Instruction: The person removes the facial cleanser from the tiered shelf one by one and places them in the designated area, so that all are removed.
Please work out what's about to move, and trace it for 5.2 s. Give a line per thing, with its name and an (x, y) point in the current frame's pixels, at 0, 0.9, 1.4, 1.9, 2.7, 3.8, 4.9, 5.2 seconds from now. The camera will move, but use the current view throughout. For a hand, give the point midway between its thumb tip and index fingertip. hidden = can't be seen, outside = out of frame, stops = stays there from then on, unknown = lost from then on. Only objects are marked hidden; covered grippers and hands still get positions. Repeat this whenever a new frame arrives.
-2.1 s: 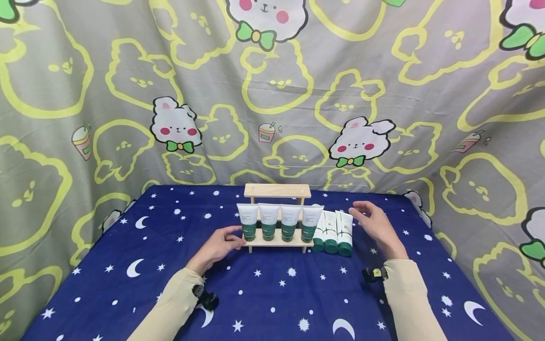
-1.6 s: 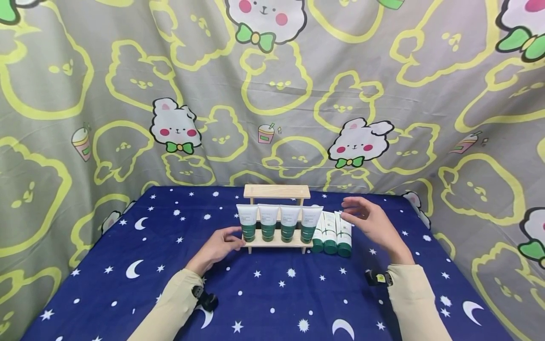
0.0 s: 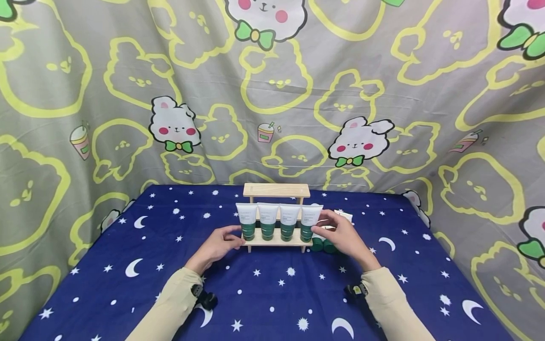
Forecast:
white and green cleanser tube: (309, 222) (318, 217) (330, 211) (349, 203) (367, 212) (360, 232) (358, 237) (358, 236)
right hand: (313, 224) (321, 219) (336, 211) (354, 203) (377, 211) (368, 228) (366, 234) (367, 234)

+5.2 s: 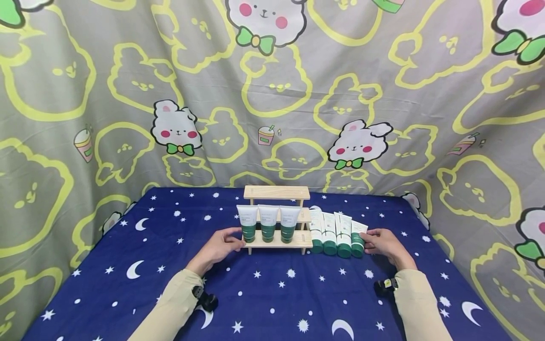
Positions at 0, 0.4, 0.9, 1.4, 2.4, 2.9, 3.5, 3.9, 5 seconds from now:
white and green cleanser tube: (289, 224) (289, 224) (289, 224) (289, 224) (289, 224) (289, 224) (288, 224) (288, 224) (305, 213)
right hand: (366, 236) (366, 234) (365, 224) (360, 214) (327, 213) (306, 218) (292, 222) (291, 225) (308, 213)

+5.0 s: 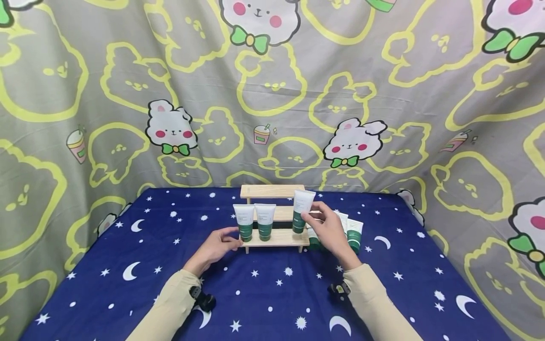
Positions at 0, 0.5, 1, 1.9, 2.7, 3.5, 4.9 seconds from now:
white and green cleanser tube: (301, 211) (322, 201) (347, 195) (372, 203) (372, 226) (369, 236) (369, 238)
right hand: (304, 212) (326, 201) (354, 197) (383, 198) (382, 220) (380, 229) (373, 222)

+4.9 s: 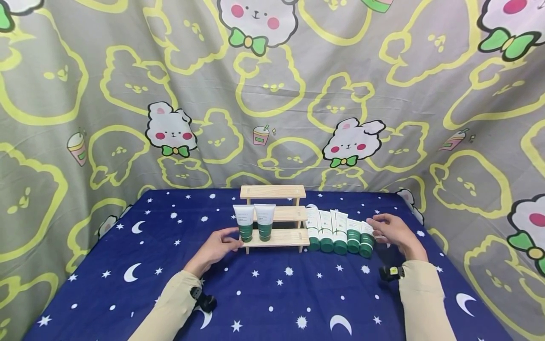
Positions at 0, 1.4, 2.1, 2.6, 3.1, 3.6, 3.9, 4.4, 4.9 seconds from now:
white and green cleanser tube: (265, 223) (265, 223) (265, 223) (265, 222) (269, 221) (294, 216) (314, 208) (349, 203) (382, 203)
right hand: (373, 221) (298, 211) (275, 216) (270, 217) (273, 218) (299, 211) (319, 203) (357, 196) (397, 198)

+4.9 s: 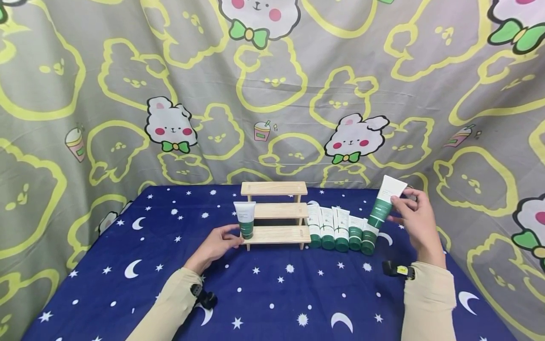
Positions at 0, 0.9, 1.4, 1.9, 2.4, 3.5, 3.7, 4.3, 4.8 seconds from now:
white and green cleanser tube: (385, 201) (389, 231) (386, 238) stops
right hand: (400, 196) (402, 224) (399, 231) (393, 235) (393, 237) (379, 206) (369, 201) (327, 196) (296, 202)

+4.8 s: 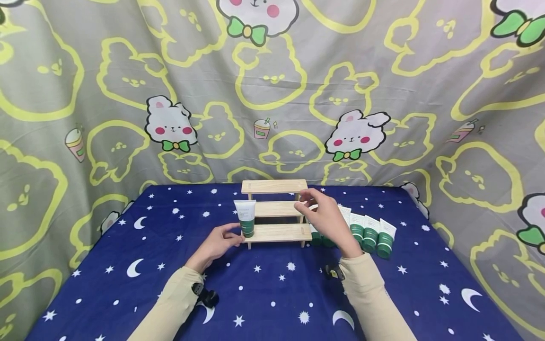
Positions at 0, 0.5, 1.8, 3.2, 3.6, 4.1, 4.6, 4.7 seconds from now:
white and green cleanser tube: (246, 218) (246, 218) (246, 218) (296, 208) (332, 201) (375, 199) (393, 207) (398, 210)
right hand: (297, 200) (272, 206) (244, 216) (302, 198) (341, 192) (387, 188) (408, 197) (412, 201)

